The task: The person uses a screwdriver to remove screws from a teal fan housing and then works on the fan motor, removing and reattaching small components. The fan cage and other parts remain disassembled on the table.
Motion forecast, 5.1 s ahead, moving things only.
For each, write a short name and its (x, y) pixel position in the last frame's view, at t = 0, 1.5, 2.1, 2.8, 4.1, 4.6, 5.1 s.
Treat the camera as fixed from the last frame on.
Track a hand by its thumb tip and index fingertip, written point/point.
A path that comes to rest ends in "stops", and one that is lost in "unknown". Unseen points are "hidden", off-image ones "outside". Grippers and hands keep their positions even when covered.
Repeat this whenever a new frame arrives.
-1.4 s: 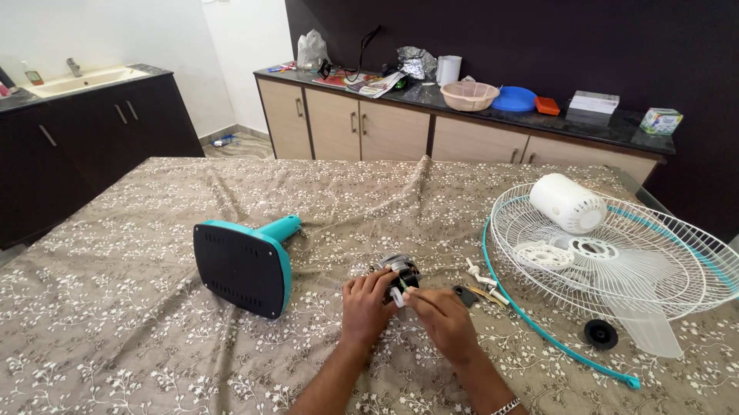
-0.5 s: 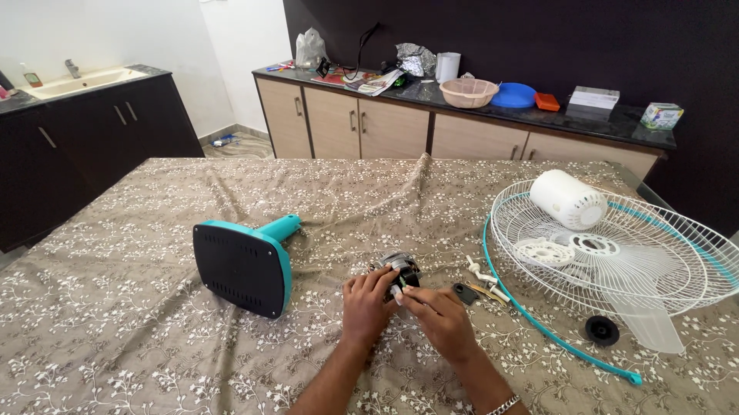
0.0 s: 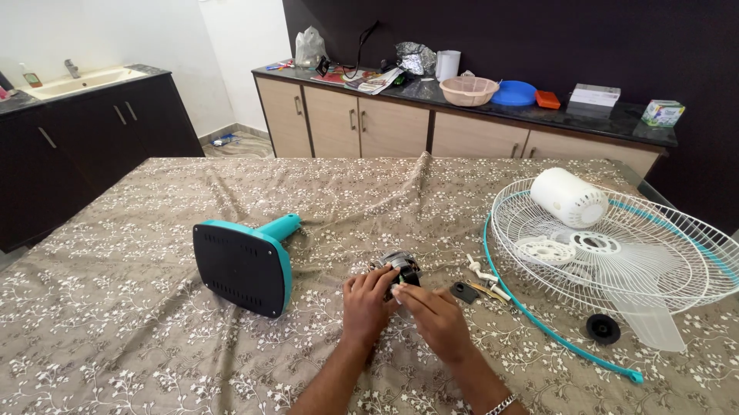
fan motor with white gear and bracket: (400, 273) (404, 281) (407, 280) (414, 277) (414, 276) (420, 272) (420, 272)
green screwdriver: (401, 285) (460, 286) hidden hidden (458, 296) (457, 292) (454, 291)
flat brass-coloured link arm: (486, 290) hidden (476, 286) (475, 288) hidden hidden (438, 284)
left hand: (403, 298)/(393, 270) (415, 321)/(410, 278) (400, 302)/(409, 277) (407, 295)/(392, 276) (405, 306)/(404, 289) (430, 311)/(420, 291) (430, 298)/(423, 288)
right hand: (407, 302)/(398, 290) (472, 270)/(465, 260) (483, 291)/(483, 283) (481, 293)/(487, 290) (436, 297)/(446, 297) (438, 288)/(445, 287) (439, 294)/(448, 283)

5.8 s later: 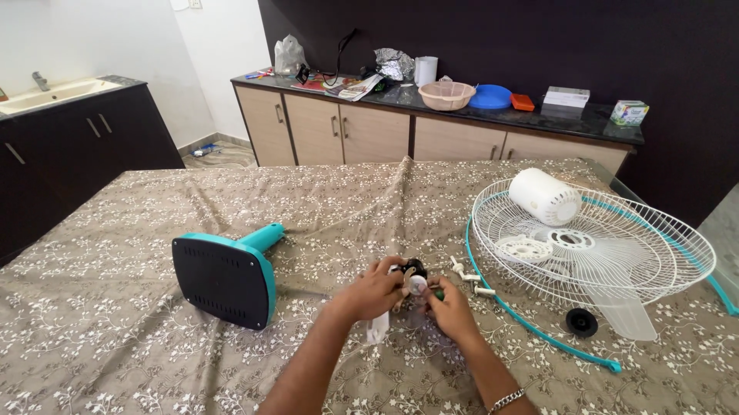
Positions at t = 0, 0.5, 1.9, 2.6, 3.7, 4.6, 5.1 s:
green screwdriver: (436, 294) (435, 294) (441, 293) (446, 292) (477, 280) (464, 294) (464, 294)
flat brass-coloured link arm: (409, 276) (405, 292) hidden hidden hidden (411, 293) (425, 281)
left hand: (405, 293)/(403, 288) (394, 307)/(394, 303) (402, 299)/(402, 288) (412, 297)/(408, 285) (411, 293)/(416, 255) (412, 293)/(415, 256) (413, 274)/(415, 256)
right hand: (423, 289)/(421, 288) (417, 286)/(415, 278) (422, 287)/(423, 276) (426, 287)/(426, 281) (465, 281)/(482, 269) (406, 301)/(419, 288) (414, 292)/(423, 275)

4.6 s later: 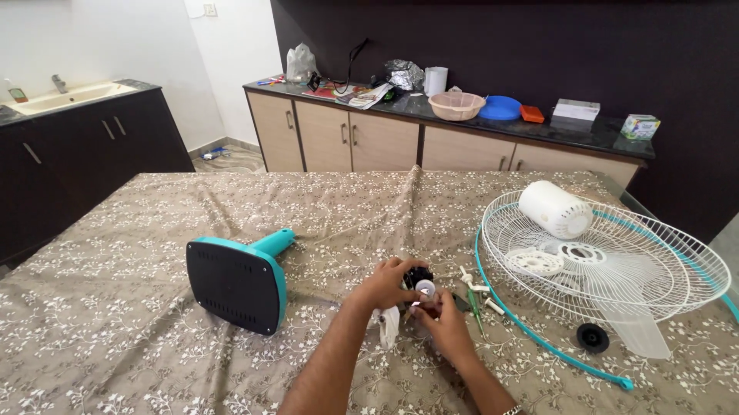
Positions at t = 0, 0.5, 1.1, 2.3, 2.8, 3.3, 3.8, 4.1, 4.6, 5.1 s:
flat brass-coloured link arm: (420, 303) (435, 291) (446, 300) (430, 308) (437, 297) (436, 295) (432, 295) (430, 297) (435, 296) hidden
left hand: (422, 304)/(426, 267) (423, 284)/(426, 267) (427, 299)/(439, 277) (419, 280)/(427, 275) (421, 304)/(428, 280) (424, 292)/(431, 279) (429, 297)/(431, 279) (427, 298)/(430, 279) (429, 297)/(432, 280) (431, 299)/(434, 284)
right hand: (415, 311)/(429, 299) (424, 303)/(432, 286) (428, 307)/(443, 292) (428, 307)/(431, 294) (426, 298)/(437, 281) (423, 296)/(432, 286) (425, 300)/(429, 285) (425, 300)/(429, 287) (429, 296)/(432, 287) (488, 311)/(493, 311)

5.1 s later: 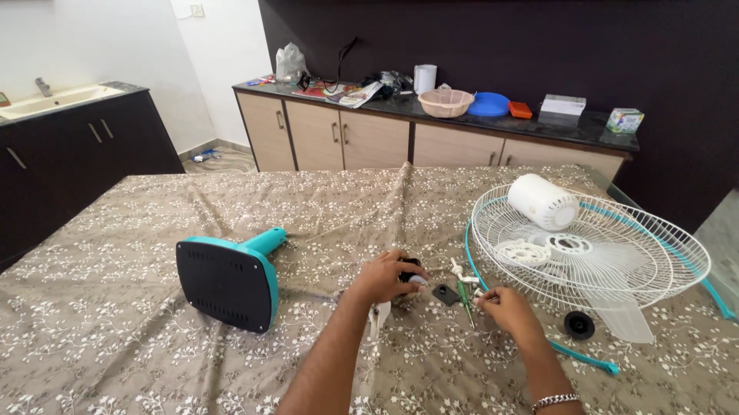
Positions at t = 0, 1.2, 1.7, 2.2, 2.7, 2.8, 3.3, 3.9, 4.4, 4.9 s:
left hand: (422, 292)/(425, 277) (417, 284)/(418, 272) (419, 284)/(418, 271) (418, 279)/(417, 268) (415, 280)/(417, 270) (415, 279)/(417, 271) (415, 280)/(415, 270) (417, 284)/(417, 274) (418, 284)/(417, 273) (420, 289)/(418, 276)
right hand: (478, 303)/(483, 303) (490, 306)/(487, 297) (483, 308)/(487, 304) (474, 296)/(477, 296) (432, 277)/(428, 282) (425, 281)/(421, 282) (425, 280)/(420, 279) (426, 282)/(421, 280) (427, 282)/(422, 280) (428, 279)/(426, 275)

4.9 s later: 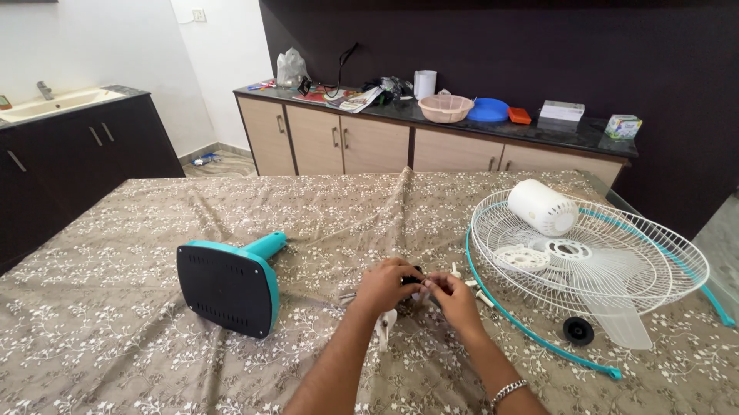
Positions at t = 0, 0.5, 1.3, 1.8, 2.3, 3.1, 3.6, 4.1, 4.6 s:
fan motor with white gear and bracket: (408, 282) (407, 283) (396, 294) (394, 282) (395, 289) stops
left hand: (421, 292)/(419, 279) (419, 291)/(418, 277) (412, 285)/(413, 276) (403, 262)/(401, 256) (406, 276)/(417, 272) (411, 282)/(417, 272) stops
right hand: (429, 283)/(427, 278) (433, 286)/(431, 286) (422, 296)/(419, 293) (419, 295)/(416, 293) (418, 287)/(415, 282) (418, 284)/(415, 281) (416, 286)/(414, 284) (417, 287)/(413, 285) (422, 290)/(418, 286)

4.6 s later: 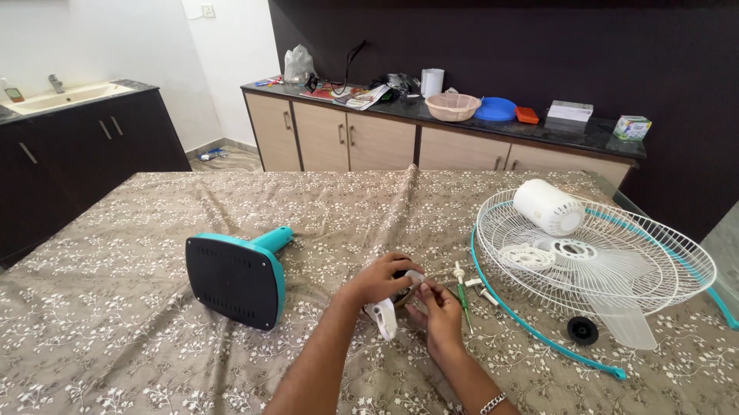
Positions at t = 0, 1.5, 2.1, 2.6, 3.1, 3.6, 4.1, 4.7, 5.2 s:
green screwdriver: (463, 301) (463, 301) (463, 301) (463, 301) (463, 301) (463, 301) (464, 297) (461, 263) (443, 292)
flat brass-coloured link arm: (404, 299) (403, 300) hidden hidden hidden hidden (420, 301) stops
right hand: (425, 288)/(422, 284) (423, 288)/(420, 285) (423, 286)/(426, 278) (422, 282)/(421, 279) (423, 280)/(421, 277) (429, 276)/(423, 282) (463, 298)/(469, 300) (459, 264)/(466, 250) (433, 295)/(440, 283)

